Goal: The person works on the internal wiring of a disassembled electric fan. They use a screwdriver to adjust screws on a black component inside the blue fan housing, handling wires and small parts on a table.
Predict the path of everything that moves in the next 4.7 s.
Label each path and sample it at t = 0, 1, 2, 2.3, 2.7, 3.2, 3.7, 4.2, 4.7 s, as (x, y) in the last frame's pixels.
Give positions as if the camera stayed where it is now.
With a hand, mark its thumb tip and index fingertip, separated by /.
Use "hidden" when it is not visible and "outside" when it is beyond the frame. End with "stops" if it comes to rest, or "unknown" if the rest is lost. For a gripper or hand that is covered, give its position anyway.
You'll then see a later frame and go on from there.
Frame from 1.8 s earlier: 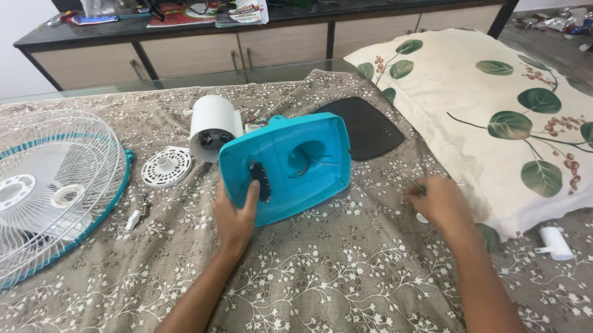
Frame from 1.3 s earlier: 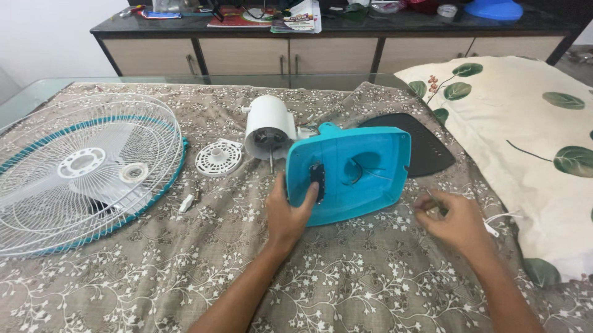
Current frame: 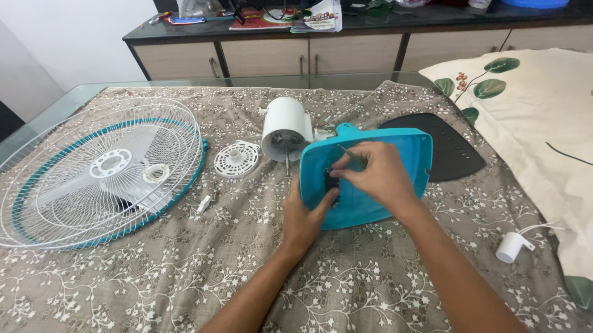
green-handled screwdriver: (355, 157) (357, 156) (349, 159) (348, 161) (348, 162) (360, 159) (366, 172) (386, 164) (373, 175)
left hand: (336, 191)/(316, 172) (334, 191)/(315, 173) (335, 191)/(315, 173) (335, 190)/(316, 174) (334, 190)/(316, 175) (336, 191)/(316, 173) (326, 179)/(287, 142) (331, 171)/(311, 138) (330, 166)/(312, 140)
right hand: (337, 174)/(337, 165) (330, 172)/(333, 166) (330, 170)/(334, 162) (328, 170)/(332, 162) (329, 173)/(334, 164) (343, 180)/(356, 158) (351, 193)/(364, 181) (367, 185)/(382, 174) (372, 187)/(376, 174)

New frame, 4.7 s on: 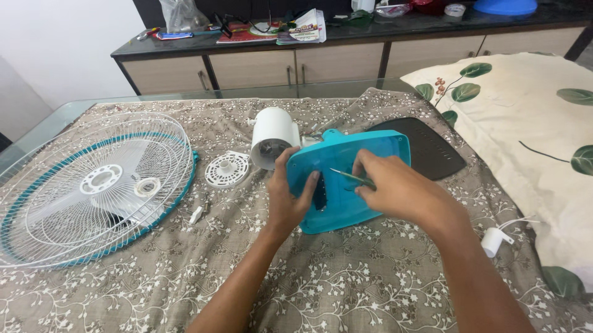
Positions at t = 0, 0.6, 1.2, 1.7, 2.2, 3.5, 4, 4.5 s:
green-handled screwdriver: (357, 179) (357, 184) (357, 183) (355, 185) (344, 183) (335, 183) (329, 177) (327, 177)
right hand: (356, 190)/(360, 178) (354, 194)/(361, 185) (355, 195)/(360, 186) (349, 193)/(354, 186) (340, 189)/(340, 180) (327, 187)/(346, 180) (329, 177)/(342, 184) (327, 175)/(344, 183)

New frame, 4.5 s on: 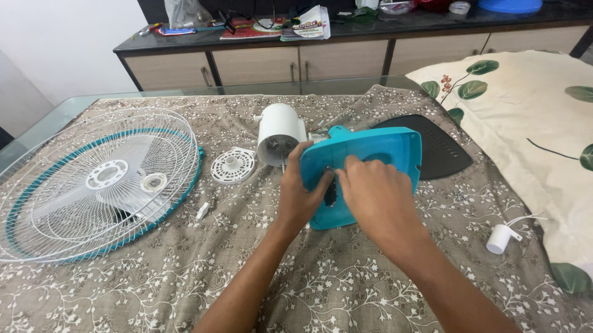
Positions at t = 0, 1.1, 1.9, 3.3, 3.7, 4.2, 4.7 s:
right hand: (337, 171)/(354, 178) (342, 181)/(356, 182) (351, 182)/(357, 172) (340, 177)/(353, 191) (346, 169)/(355, 173) (348, 181)/(355, 180) (338, 179)/(354, 193)

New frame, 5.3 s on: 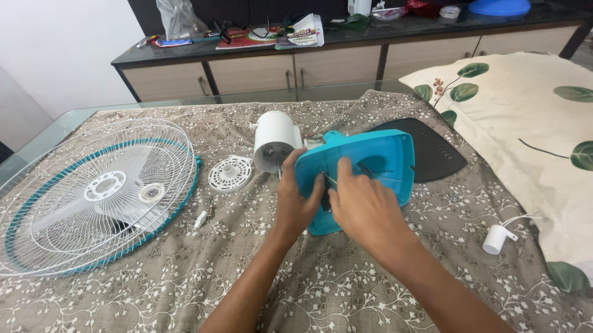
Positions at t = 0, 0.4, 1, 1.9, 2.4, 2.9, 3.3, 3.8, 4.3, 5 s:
green-handled screwdriver: (334, 182) (331, 181) (335, 184) (335, 185) (330, 179) (331, 179) (335, 182) (334, 182) (356, 182) (384, 181)
left hand: (319, 176)/(303, 150) (319, 178)/(304, 149) (320, 178)/(305, 150) (322, 179)/(306, 150) (320, 177)/(304, 149) (321, 177)/(301, 150) (323, 179)/(305, 151) (336, 186)/(319, 160) (338, 188)/(308, 156) (341, 195)/(313, 161)
right hand: (337, 191)/(349, 183) (332, 186)/(346, 195) (340, 191)/(347, 176) (333, 192)/(347, 186) (330, 185)/(345, 201) (333, 178)/(347, 198) (337, 184)/(350, 182) (354, 199)/(353, 192) (344, 202)/(347, 201) (379, 187)/(384, 178)

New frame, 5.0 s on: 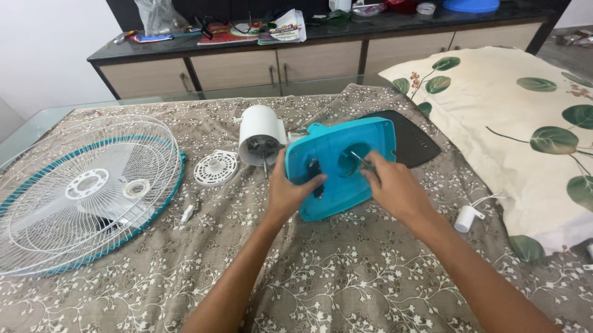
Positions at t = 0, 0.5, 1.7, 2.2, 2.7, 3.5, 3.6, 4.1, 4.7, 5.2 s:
blue fan base housing with white motor: (340, 167) (340, 166) (328, 169) stops
green-handled screwdriver: (365, 163) (366, 212) (387, 228) stops
left hand: (325, 178)/(299, 147) (319, 196)/(304, 175) (297, 189)/(286, 173) stops
right hand: (361, 170)/(366, 162) (357, 217)/(358, 206) (338, 180)/(335, 174) (337, 180)/(331, 175) (317, 172)/(314, 166) (316, 165)/(316, 160) stops

